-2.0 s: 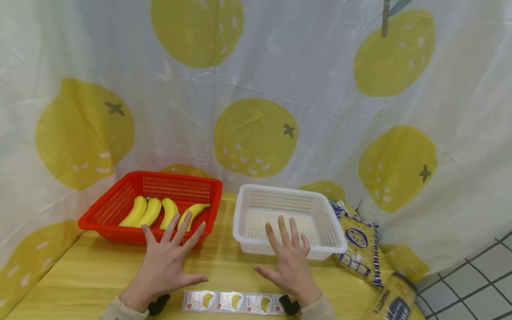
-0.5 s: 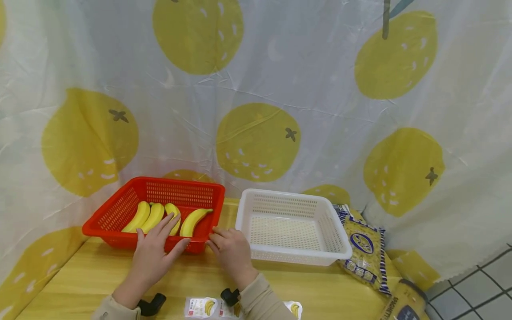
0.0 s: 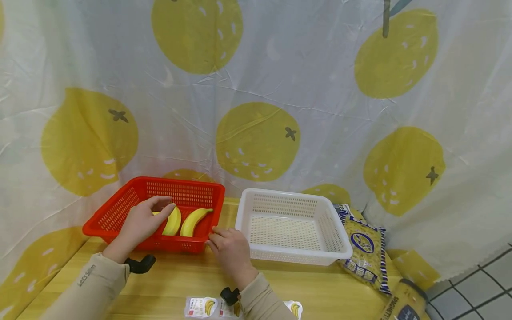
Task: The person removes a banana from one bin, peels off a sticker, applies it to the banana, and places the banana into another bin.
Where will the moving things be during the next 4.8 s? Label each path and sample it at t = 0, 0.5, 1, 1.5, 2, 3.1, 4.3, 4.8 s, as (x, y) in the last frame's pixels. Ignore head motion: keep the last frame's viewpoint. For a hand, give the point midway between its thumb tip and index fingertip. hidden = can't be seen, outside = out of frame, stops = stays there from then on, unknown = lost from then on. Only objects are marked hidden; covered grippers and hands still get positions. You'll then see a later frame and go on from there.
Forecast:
yellow banana with green stem: (192, 220) (192, 220) (192, 220) (192, 220) (192, 220) (191, 214) (188, 205) (188, 221)
left hand: (168, 203) (175, 190) (174, 200) (182, 206) (187, 219) (186, 214) (180, 199) (179, 217)
right hand: (201, 239) (200, 239) (199, 239) (199, 240) (199, 238) (199, 239) (198, 240) (203, 252)

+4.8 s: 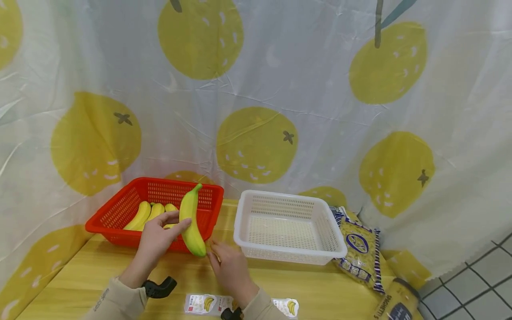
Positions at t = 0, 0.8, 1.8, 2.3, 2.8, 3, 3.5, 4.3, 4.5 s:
yellow banana with green stem: (190, 220) (213, 250) (225, 263) (231, 277) (229, 281) stops
left hand: (180, 217) (205, 244) (204, 247) (198, 256) (197, 262) (197, 264) (198, 266) (194, 271) (191, 286)
right hand: (203, 251) (235, 274) (237, 278) (248, 276) stops

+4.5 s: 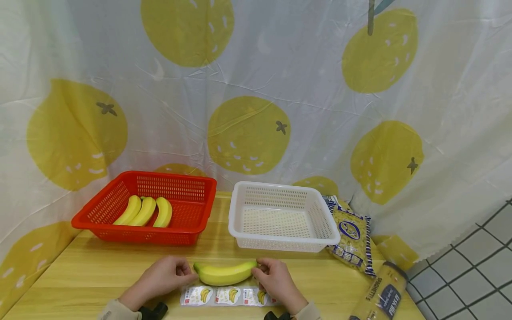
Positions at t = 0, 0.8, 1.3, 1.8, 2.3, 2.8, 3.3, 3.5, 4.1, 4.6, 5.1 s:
single banana sticker: (198, 296) (201, 297) (201, 300) (211, 297) (214, 287) (218, 286) (215, 285) (217, 279) (227, 266) (227, 277) (226, 277)
left hand: (187, 280) (183, 296) (185, 295) (195, 291) (202, 281) (203, 276) (203, 271) (204, 269) (215, 279) stops
right hand: (247, 267) (244, 271) (243, 271) (237, 281) (229, 287) (230, 288) (226, 290) (226, 288) (225, 281) (221, 284) (220, 284)

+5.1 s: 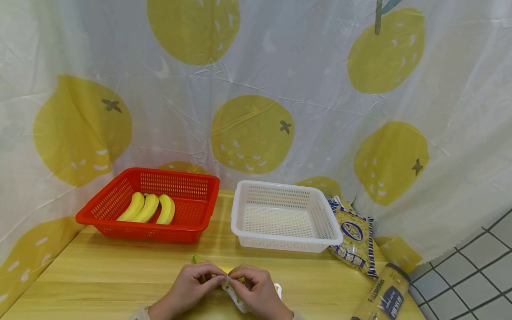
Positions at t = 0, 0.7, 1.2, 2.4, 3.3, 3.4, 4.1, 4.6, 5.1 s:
single banana sticker: (228, 276) (229, 271) (230, 270) (228, 262) (226, 260) stops

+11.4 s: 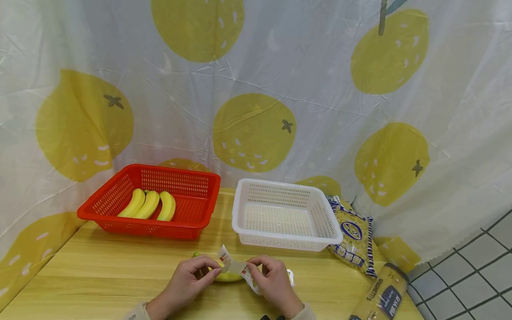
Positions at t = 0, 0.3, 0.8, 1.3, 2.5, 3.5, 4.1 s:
strip of banana stickers: (252, 282) (253, 281) (253, 280) (255, 279) (257, 276) stops
right hand: (241, 267) (242, 266) (243, 265) (245, 264) (248, 261) (252, 258) (252, 258)

